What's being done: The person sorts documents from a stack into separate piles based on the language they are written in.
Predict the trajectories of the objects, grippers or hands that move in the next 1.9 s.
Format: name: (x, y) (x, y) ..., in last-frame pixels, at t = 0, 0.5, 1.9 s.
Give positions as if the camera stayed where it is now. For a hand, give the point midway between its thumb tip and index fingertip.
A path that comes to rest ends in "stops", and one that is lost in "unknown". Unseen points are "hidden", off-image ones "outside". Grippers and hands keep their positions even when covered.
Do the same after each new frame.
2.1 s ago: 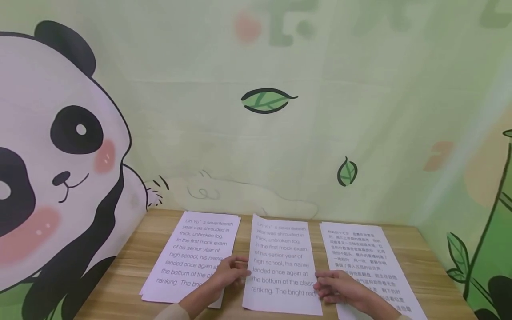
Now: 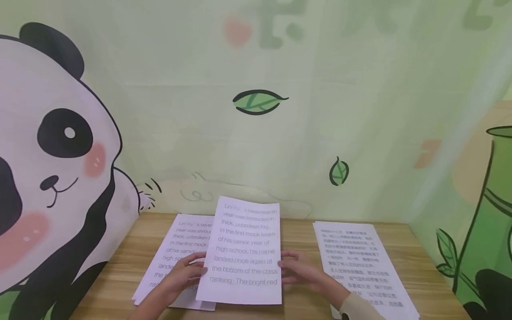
white sheet with English text: (244, 251) (216, 248) (191, 260)
left hand: (209, 254) (184, 250) (156, 254)
right hand: (273, 251) (244, 249) (225, 249)

